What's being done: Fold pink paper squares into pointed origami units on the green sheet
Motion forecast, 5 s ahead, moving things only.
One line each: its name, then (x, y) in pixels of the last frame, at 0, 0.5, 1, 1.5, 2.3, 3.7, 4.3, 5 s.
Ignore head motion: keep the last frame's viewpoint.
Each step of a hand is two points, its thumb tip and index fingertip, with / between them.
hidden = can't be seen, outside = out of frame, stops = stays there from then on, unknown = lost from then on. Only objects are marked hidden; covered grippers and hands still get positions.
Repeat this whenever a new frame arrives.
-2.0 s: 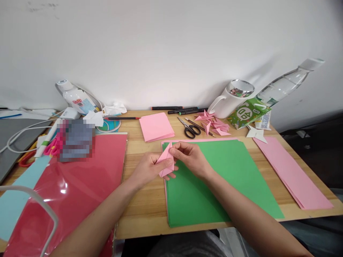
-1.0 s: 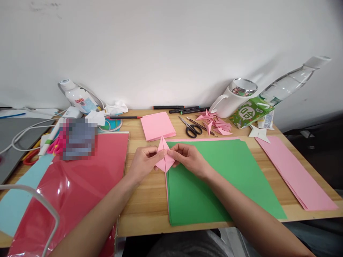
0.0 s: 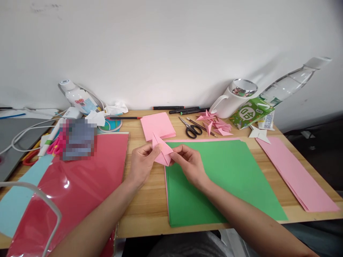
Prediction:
folded pink origami paper: (162, 151) (162, 152) (164, 155) (166, 155) (163, 166) (168, 144) (167, 145) (166, 154)
left hand: (162, 146)/(163, 153) (162, 147)/(161, 155) (166, 149)/(163, 159) (167, 149)/(163, 160) (159, 143)/(164, 145) (166, 150)/(167, 148) stops
right hand: (169, 152)/(172, 156) (169, 151)/(172, 159) (168, 153)/(174, 162) (163, 163)/(172, 159) (160, 174)/(166, 168) (171, 151)/(170, 145) (171, 151)/(171, 151) (172, 151)/(173, 145)

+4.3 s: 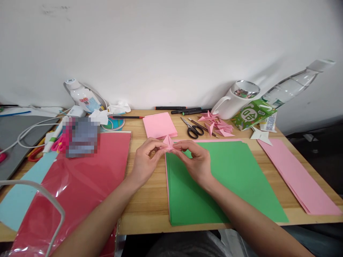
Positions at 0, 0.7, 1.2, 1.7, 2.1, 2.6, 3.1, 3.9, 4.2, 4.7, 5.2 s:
folded pink origami paper: (169, 144) (168, 152) (169, 154) (166, 154) (166, 153) (163, 151) (163, 150) (164, 151) (165, 151) (165, 151) (167, 155)
right hand: (173, 150)/(173, 150) (174, 150)/(175, 144) (172, 152)/(173, 149) (175, 149)/(175, 147) (173, 152)/(175, 151) (173, 150)/(170, 151) (172, 152)/(171, 150) (172, 152)/(173, 151) (172, 152)/(170, 152) (172, 156)/(173, 156) (172, 156)/(174, 159)

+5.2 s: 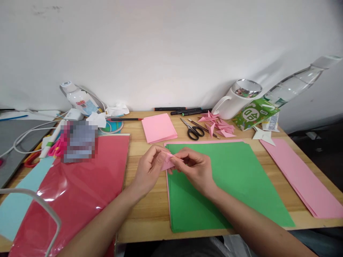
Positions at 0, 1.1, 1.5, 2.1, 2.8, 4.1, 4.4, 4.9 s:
folded pink origami paper: (167, 160) (168, 162) (164, 161) (163, 153) (165, 150) (164, 150) (164, 150) (162, 153)
left hand: (169, 152)/(169, 157) (171, 156)/(168, 162) (171, 155)/(167, 159) (171, 154)/(161, 162) (173, 156)/(170, 158) (170, 153)/(166, 163) stops
right hand: (172, 160)/(174, 163) (165, 165)/(173, 164) (164, 166)/(171, 162) (169, 163)/(172, 161) (171, 154)/(173, 156) (171, 155)/(171, 153) (172, 157)/(171, 156) (170, 162)/(166, 155)

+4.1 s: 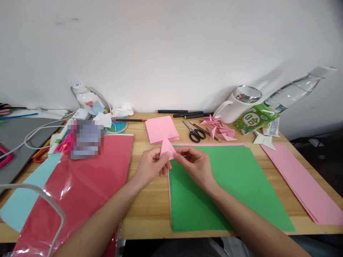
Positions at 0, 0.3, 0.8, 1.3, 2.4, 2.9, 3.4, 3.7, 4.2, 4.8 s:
folded pink origami paper: (167, 149) (167, 150) (165, 152) (166, 151) (165, 156) (168, 158) (168, 154) (172, 158) (171, 155) (173, 158)
left hand: (173, 153)/(169, 162) (172, 154)/(169, 161) (169, 153)/(167, 161) (170, 154)/(167, 162) (169, 154)/(167, 155) (173, 160)/(171, 158) (173, 154)/(167, 161) (176, 161)/(170, 167) (176, 158)/(169, 167) (175, 160)/(170, 171)
right hand: (174, 155)/(173, 153) (175, 157)/(174, 156) (173, 161)/(169, 154) (174, 160)/(171, 157) (175, 152)/(173, 166) (172, 160)/(175, 169) (172, 159)/(175, 165) (174, 160)/(172, 162) (174, 157)/(173, 159) (175, 157)/(177, 163)

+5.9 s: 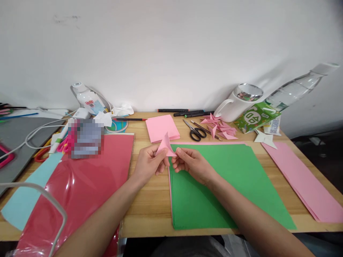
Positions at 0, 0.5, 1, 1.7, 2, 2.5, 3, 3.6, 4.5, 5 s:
folded pink origami paper: (166, 147) (165, 146) (165, 146) (178, 150) (176, 153) (176, 156) (176, 155) (179, 151) (180, 149) (172, 147)
left hand: (170, 149)/(167, 160) (170, 149)/(167, 160) (170, 149)/(167, 160) (172, 146)/(173, 158) (174, 151)/(174, 161) (178, 155)/(173, 164) (177, 154)/(176, 166) (179, 154)/(173, 161) (178, 154)/(175, 164) (177, 152)/(173, 156)
right hand: (175, 149)/(174, 160) (175, 151)/(176, 160) (172, 157)/(173, 159) (175, 149)/(178, 158) (173, 154)/(177, 158) (175, 155)/(176, 160) (175, 154)/(177, 161) (178, 149)/(181, 158) (179, 149)/(181, 157) (177, 150)/(176, 150)

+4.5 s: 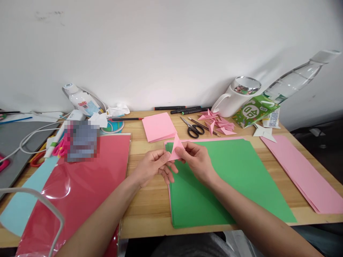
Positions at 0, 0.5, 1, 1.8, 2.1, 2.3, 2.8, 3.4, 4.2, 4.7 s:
folded pink origami paper: (176, 148) (169, 146) (169, 147) (170, 148) (174, 148) (172, 150) (169, 150) (167, 153) (169, 150) (167, 151)
left hand: (174, 153)/(172, 163) (173, 151)/(170, 156) (170, 151)/(166, 153) (166, 152)/(171, 144) (166, 155)/(174, 152) (172, 155)/(172, 143) (174, 153)/(172, 152) (171, 150)/(171, 154) (172, 151)/(171, 152) (170, 153)/(171, 151)
right hand: (175, 148)/(178, 156) (173, 149)/(173, 149) (171, 153)/(169, 153) (172, 151)/(173, 151) (172, 149)/(173, 152) (174, 147)/(174, 149) (173, 151)/(172, 146) (174, 152)/(171, 145) (174, 152)/(173, 147) (173, 153)/(175, 150)

